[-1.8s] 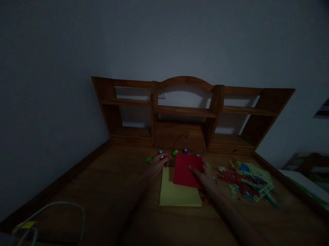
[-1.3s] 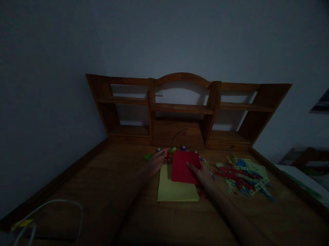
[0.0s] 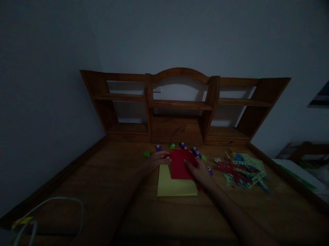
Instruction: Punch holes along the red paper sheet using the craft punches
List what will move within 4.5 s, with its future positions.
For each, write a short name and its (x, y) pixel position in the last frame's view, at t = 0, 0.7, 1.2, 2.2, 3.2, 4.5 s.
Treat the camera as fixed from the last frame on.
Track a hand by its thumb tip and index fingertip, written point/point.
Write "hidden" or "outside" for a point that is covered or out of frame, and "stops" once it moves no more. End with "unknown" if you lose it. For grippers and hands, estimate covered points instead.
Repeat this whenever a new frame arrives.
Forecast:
right hand: (186, 160)/(185, 163) (184, 162)/(184, 164) (184, 163)/(185, 167) (183, 164)/(182, 164) stops

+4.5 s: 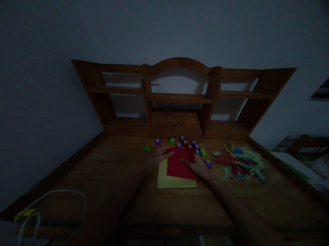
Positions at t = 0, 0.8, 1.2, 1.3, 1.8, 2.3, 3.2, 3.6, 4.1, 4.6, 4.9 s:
red paper sheet: (181, 163) (180, 158) (181, 157) (181, 158) (182, 157) (184, 162) (186, 172) (185, 173) (180, 175) stops
left hand: (175, 153)/(173, 151) (174, 149)/(172, 148) (171, 146)/(172, 147) (171, 146)/(172, 147) (173, 150)/(174, 148) (176, 153)/(177, 151) (179, 159)/(179, 156) (178, 156)/(178, 155) stops
right hand: (181, 159)/(181, 159) (182, 157)/(180, 157) (184, 155)/(183, 157) (184, 155)/(183, 158) (185, 153)/(183, 156) (187, 150)/(189, 144) (184, 155)/(185, 159) stops

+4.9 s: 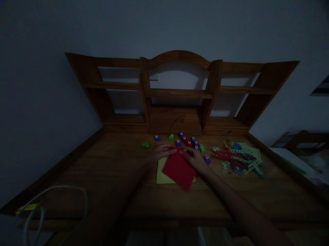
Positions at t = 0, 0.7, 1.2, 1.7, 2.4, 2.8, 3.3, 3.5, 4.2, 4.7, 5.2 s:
left hand: (176, 150)/(176, 150) (172, 145)/(173, 146) (170, 144)/(172, 144) (171, 144)/(174, 146) (172, 147)/(175, 150) (172, 147)/(175, 149) (176, 151)/(177, 151) stops

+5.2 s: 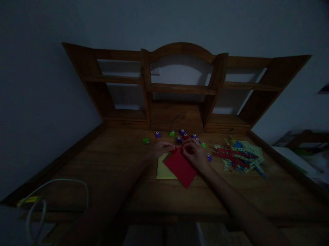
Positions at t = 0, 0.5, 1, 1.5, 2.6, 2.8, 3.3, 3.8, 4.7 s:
red paper sheet: (180, 167) (182, 173) (183, 173) (184, 171) (184, 172) (184, 172) (184, 175) (183, 175) hidden
red craft punch: (174, 150) (175, 152) (172, 153) (171, 150) (167, 146) (167, 146) (168, 146) (170, 144) (165, 138)
left hand: (177, 147)/(177, 150) (177, 149)/(180, 149) (177, 150)/(176, 155) (173, 143)/(174, 150) (170, 140)/(171, 143) (170, 141)/(171, 143) (170, 142)/(171, 143) (171, 145)/(173, 143) (171, 139)/(173, 136)
right hand: (185, 149)/(183, 148) (181, 154)/(180, 154) (181, 156)/(180, 157) (185, 150)/(185, 150) (192, 146)/(192, 147) (189, 148)/(190, 147) (181, 159)/(187, 149) (181, 157)/(190, 158) unknown

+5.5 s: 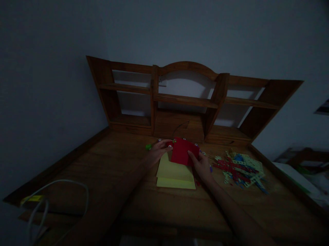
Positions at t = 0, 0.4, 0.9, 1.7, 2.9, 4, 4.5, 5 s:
red paper sheet: (184, 152) (185, 152) (184, 153) (183, 155) (183, 156) (181, 157) (180, 158) (183, 160)
left hand: (172, 148)/(173, 141) (172, 147)/(172, 141) (171, 145)/(172, 141) (174, 150)/(174, 144) (174, 150)/(173, 145) (174, 150)/(172, 144) (173, 150)/(171, 145) (176, 153)/(175, 148)
right hand: (190, 153)/(188, 153) (191, 152)/(189, 150) (190, 152)/(188, 151) (189, 154)/(187, 152) (189, 154)/(186, 154) (187, 155)/(184, 156) (186, 156)/(184, 156) (186, 156)/(186, 159)

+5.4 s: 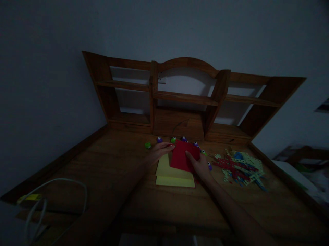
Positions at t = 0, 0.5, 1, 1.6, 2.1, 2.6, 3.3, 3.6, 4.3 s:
red paper sheet: (185, 156) (186, 156) (185, 156) (185, 156) (186, 157) (186, 156) (188, 156) (189, 156) (168, 138)
red craft punch: (171, 146) (161, 141) (160, 140) (156, 144) (158, 152) hidden hidden hidden hidden
left hand: (174, 146)/(175, 145) (162, 139)/(164, 138) (160, 134)/(161, 139) (160, 136)/(160, 141) (159, 145)/(160, 146) (170, 148)/(171, 149) (169, 159)/(174, 153) (173, 148)/(175, 149) (165, 139)/(163, 145)
right hand: (187, 153)/(188, 157) (188, 152)/(188, 156) (188, 153)/(188, 157) (188, 152)/(188, 157) (188, 152)/(189, 156) (189, 151)/(190, 156) (192, 150)/(191, 151) (193, 149)/(192, 151) (200, 146)/(199, 144)

